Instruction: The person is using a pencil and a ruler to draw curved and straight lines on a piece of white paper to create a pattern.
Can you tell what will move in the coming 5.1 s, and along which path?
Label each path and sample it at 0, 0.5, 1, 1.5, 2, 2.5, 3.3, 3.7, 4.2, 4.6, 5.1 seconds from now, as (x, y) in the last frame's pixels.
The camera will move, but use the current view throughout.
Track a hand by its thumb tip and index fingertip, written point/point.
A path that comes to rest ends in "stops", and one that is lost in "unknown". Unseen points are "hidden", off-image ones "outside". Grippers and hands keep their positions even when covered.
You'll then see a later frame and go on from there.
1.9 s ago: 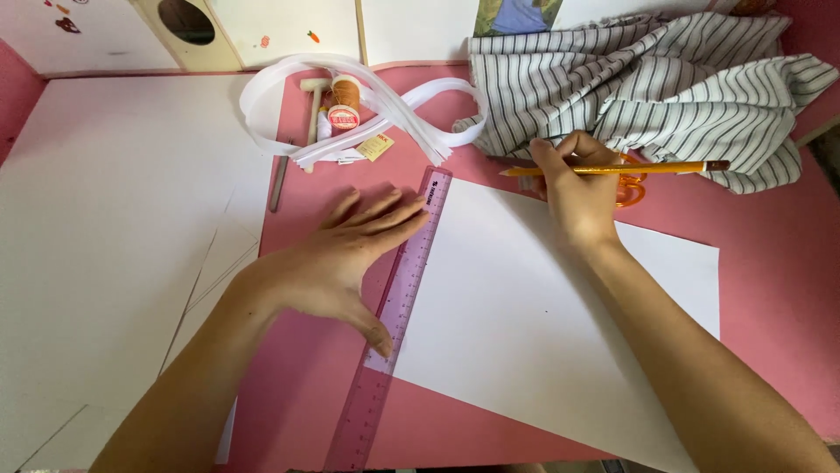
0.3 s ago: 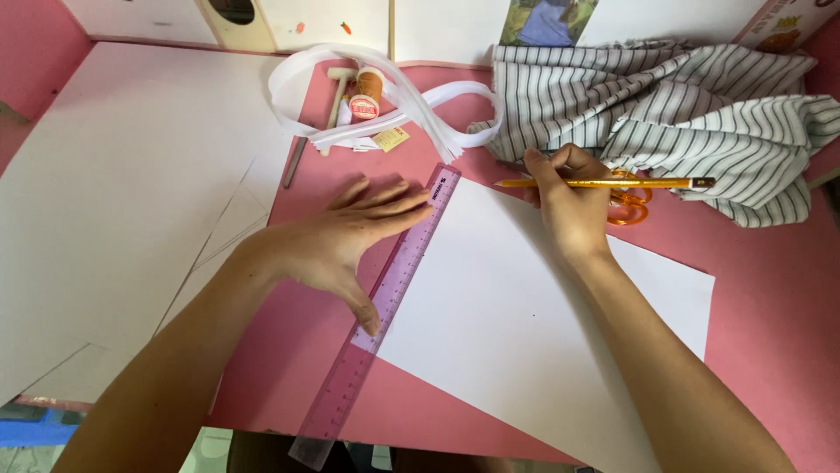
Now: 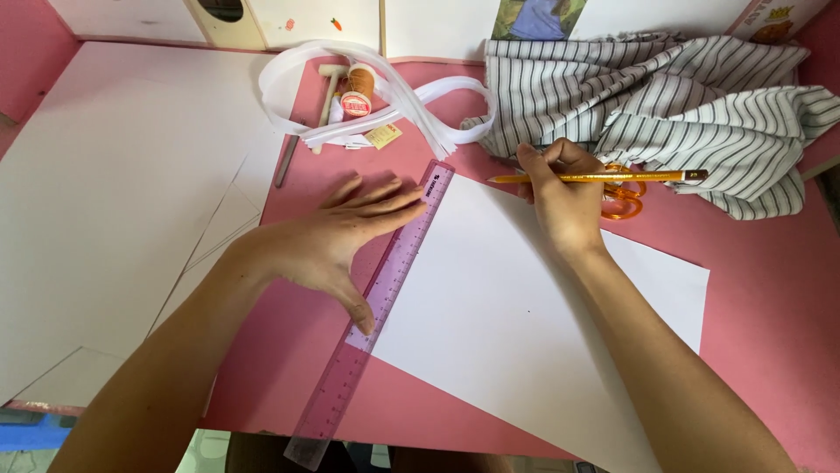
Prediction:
transparent purple ruler: (379, 305) (417, 311) (536, 353) (542, 335) (540, 335) (512, 334) stops
yellow pencil: (598, 177) (624, 177) (737, 169) (755, 227) (753, 222) (752, 219) stops
left hand: (375, 336)/(428, 204) (402, 362)/(462, 221) (523, 405)/(578, 256) (522, 406)/(578, 253) (521, 411)/(577, 255) (493, 402)/(554, 249) (500, 408)/(555, 255) stops
right hand: (524, 145)/(543, 178) (569, 132)/(587, 169) (689, 96)/(671, 133) (682, 172)/(695, 221) (680, 169)/(687, 214) (678, 169)/(689, 213) (671, 170)/(681, 212) (670, 170)/(681, 215) (668, 171)/(676, 214) stops

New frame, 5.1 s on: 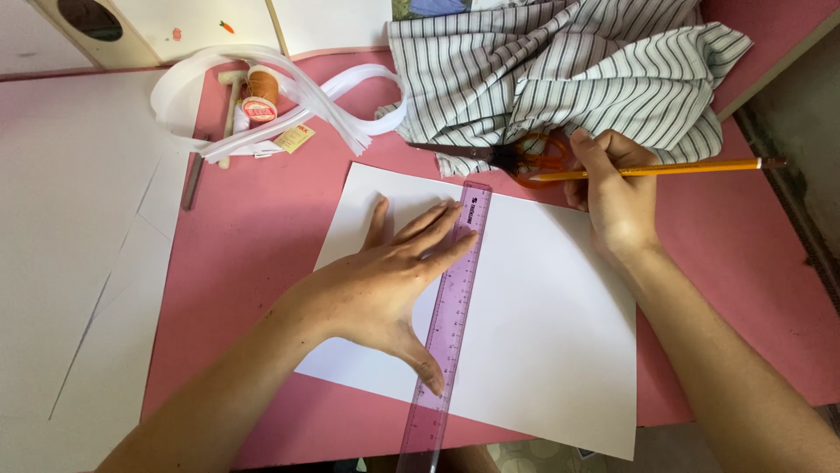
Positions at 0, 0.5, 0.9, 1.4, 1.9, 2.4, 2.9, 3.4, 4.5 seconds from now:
yellow pencil: (655, 169) (654, 170) (655, 174) (596, 220) (584, 228) (581, 231) (580, 232) (578, 234) (573, 235)
right hand: (579, 133)/(588, 173) (577, 131)/(592, 173) (587, 124)/(565, 151) (476, 244)/(514, 268) (473, 258)/(513, 275) (470, 260)/(512, 278) (468, 261)/(510, 279) (468, 263)/(503, 281) (463, 266)/(500, 281)

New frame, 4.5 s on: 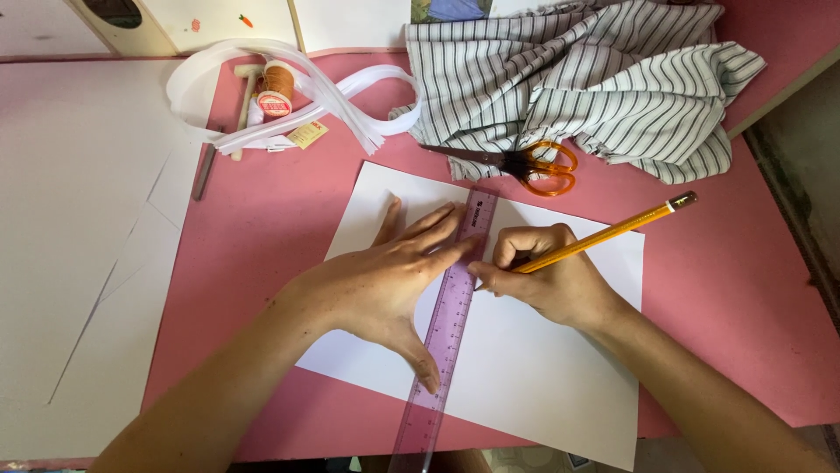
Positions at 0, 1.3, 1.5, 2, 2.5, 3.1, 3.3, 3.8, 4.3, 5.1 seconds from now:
transparent purple ruler: (446, 330) (360, 314) (417, 338) (475, 343) (475, 338) (477, 344) stops
yellow pencil: (584, 243) (515, 248) (557, 235) (661, 214) (668, 216) stops
small white paper sheet: (478, 302) (404, 283) stops
left hand: (434, 399)/(473, 238) (346, 342)/(409, 212) (411, 366)/(468, 225) (464, 402)/(517, 250) (459, 397)/(508, 243) (460, 407)/(512, 247) stops
right hand: (472, 269)/(509, 285) (499, 204)/(511, 210) (534, 172)/(533, 213) (664, 154)/(609, 166) (666, 154)/(606, 162) (666, 151)/(605, 165) (661, 149)/(604, 166) stops

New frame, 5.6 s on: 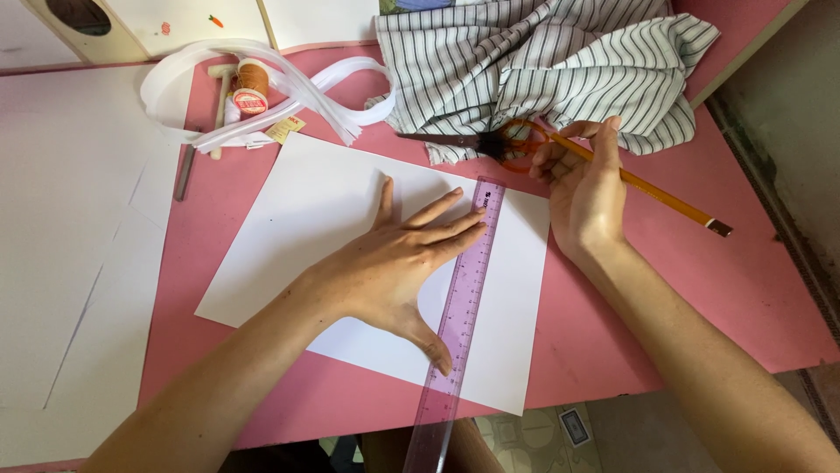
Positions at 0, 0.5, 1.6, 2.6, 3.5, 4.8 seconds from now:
transparent purple ruler: (457, 323) (456, 325) (456, 326) (454, 330) (454, 322) (422, 339)
yellow pencil: (635, 181) (636, 180) (600, 227) (594, 231) (654, 219) (556, 255)
small white paper sheet: (391, 263) (391, 263) (391, 263) (391, 263) (391, 263) (366, 263)
left hand: (446, 377)/(482, 225) (445, 380)/(483, 224) (445, 382)/(484, 224) (444, 380)/(480, 224) (447, 365)/(486, 245) (275, 115)/(281, 115)
right hand: (617, 119)/(567, 141) (616, 120)/(570, 141) (489, 247)/(526, 268) (483, 254)/(524, 272) (604, 145)/(554, 181) (483, 209)/(491, 200)

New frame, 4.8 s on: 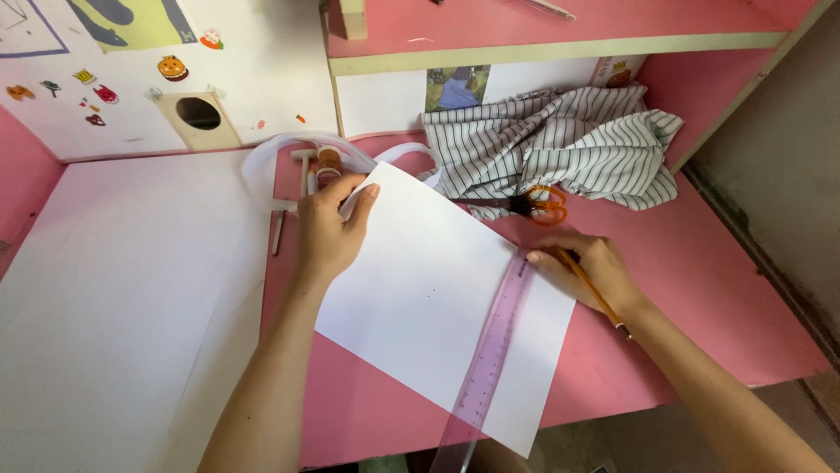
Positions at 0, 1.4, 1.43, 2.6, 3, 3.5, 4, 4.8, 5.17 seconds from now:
transparent purple ruler: (491, 357) (386, 313) (372, 302) (251, 284) stops
yellow pencil: (589, 286) (562, 298) (560, 298) (501, 212) (501, 227) (474, 253) stops
small white paper sheet: (440, 297) (424, 292) (423, 292) (479, 296) (482, 305) (477, 310) stops
left hand: (373, 187)/(375, 186) (419, 265)/(403, 229) (404, 260)/(387, 225) (369, 279)/(357, 258) (365, 279)/(355, 270) stops
right hand: (528, 253)/(531, 246) (538, 257)/(535, 246) (538, 257)/(534, 245) (458, 196)/(461, 206) (450, 223)/(459, 220) (425, 242)/(438, 251) stops

